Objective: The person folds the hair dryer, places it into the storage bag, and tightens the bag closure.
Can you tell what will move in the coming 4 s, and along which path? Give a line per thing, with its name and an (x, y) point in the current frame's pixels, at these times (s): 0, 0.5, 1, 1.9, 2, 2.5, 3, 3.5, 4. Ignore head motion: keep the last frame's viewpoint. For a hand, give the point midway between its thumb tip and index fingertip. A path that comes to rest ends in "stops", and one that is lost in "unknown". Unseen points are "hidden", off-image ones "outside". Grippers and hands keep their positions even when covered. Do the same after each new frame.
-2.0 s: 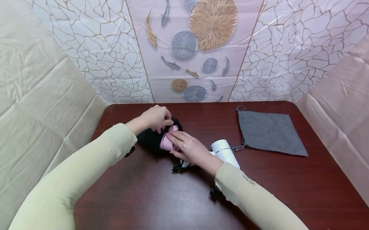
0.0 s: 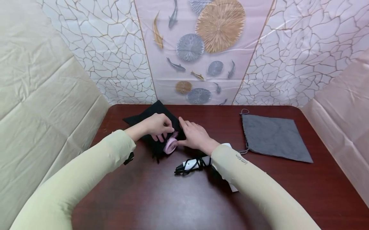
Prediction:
pink hair dryer: (171, 144) (167, 145) (164, 144) (161, 141) (160, 141) stops
left hand: (176, 133) (175, 134) (168, 138) (162, 136) (161, 136) (155, 138) (147, 149) (147, 146) (145, 145)

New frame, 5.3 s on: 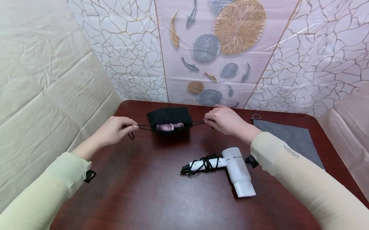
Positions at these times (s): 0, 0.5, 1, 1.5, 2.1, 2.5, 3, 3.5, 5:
left hand: (143, 129) (131, 133) (125, 127) (134, 118) (147, 120) (159, 124) (172, 132) (180, 141) (188, 151)
right hand: (209, 123) (222, 128) (224, 134) (213, 130) (208, 127) (215, 135) (224, 146) (238, 154) (240, 169)

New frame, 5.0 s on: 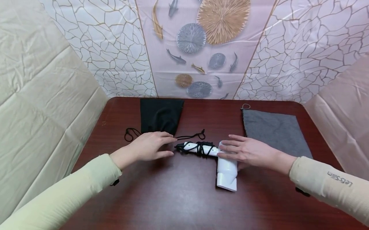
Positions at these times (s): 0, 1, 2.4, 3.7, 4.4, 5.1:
white hair dryer with black cord: (219, 158) (213, 161) (206, 148) stops
right hand: (230, 160) (220, 169) (204, 151) (232, 136) (231, 132) (227, 122)

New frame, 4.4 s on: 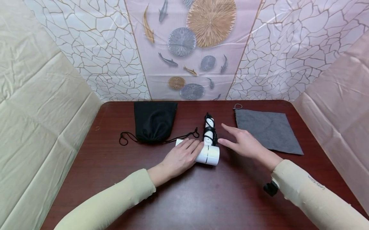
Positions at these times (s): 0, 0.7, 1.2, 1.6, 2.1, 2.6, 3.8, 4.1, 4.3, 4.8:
left hand: (203, 147) (201, 147) (202, 150) (202, 153) (202, 155) (202, 156) (201, 159) (200, 161) (200, 162) (200, 158)
right hand: (224, 131) (219, 122) (215, 119) (211, 118) (211, 117) (209, 117) (201, 121) (201, 124) (200, 126) (197, 131)

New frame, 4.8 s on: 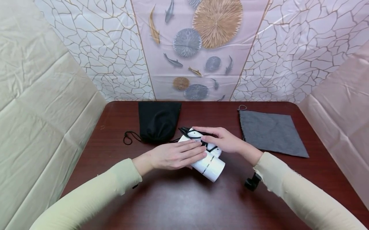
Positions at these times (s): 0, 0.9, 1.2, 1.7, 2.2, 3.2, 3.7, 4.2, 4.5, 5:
white hair dryer with black cord: (202, 153) (200, 152) (199, 152) (198, 154) (193, 154) stops
left hand: (204, 159) (202, 158) (201, 158) (200, 159) (193, 157) (161, 131) (158, 137) unknown
right hand: (201, 132) (222, 130) (228, 131) (239, 131) (246, 130) (245, 131) (248, 127) (247, 124) (244, 127) (246, 129)

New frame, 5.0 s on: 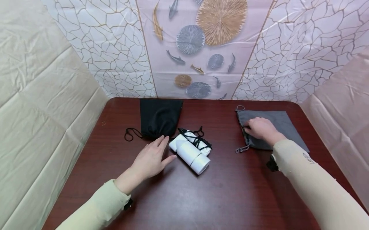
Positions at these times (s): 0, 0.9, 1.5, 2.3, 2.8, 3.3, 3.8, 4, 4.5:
white hair dryer with black cord: (191, 151) (192, 150) (193, 146) (195, 141) (193, 141) (193, 141) (194, 141) (194, 142) (197, 141)
gray drawstring bag: (270, 131) (264, 130) (258, 132) (255, 133) (254, 133) (253, 133) (252, 134) stops
left hand: (175, 146) (194, 150) (195, 142) (201, 141) (197, 145) (193, 145) (192, 145) (192, 143) (195, 142)
right hand: (247, 128) (254, 120) (252, 124) (255, 121) (254, 120) (253, 121) (251, 122) (251, 123) (248, 122)

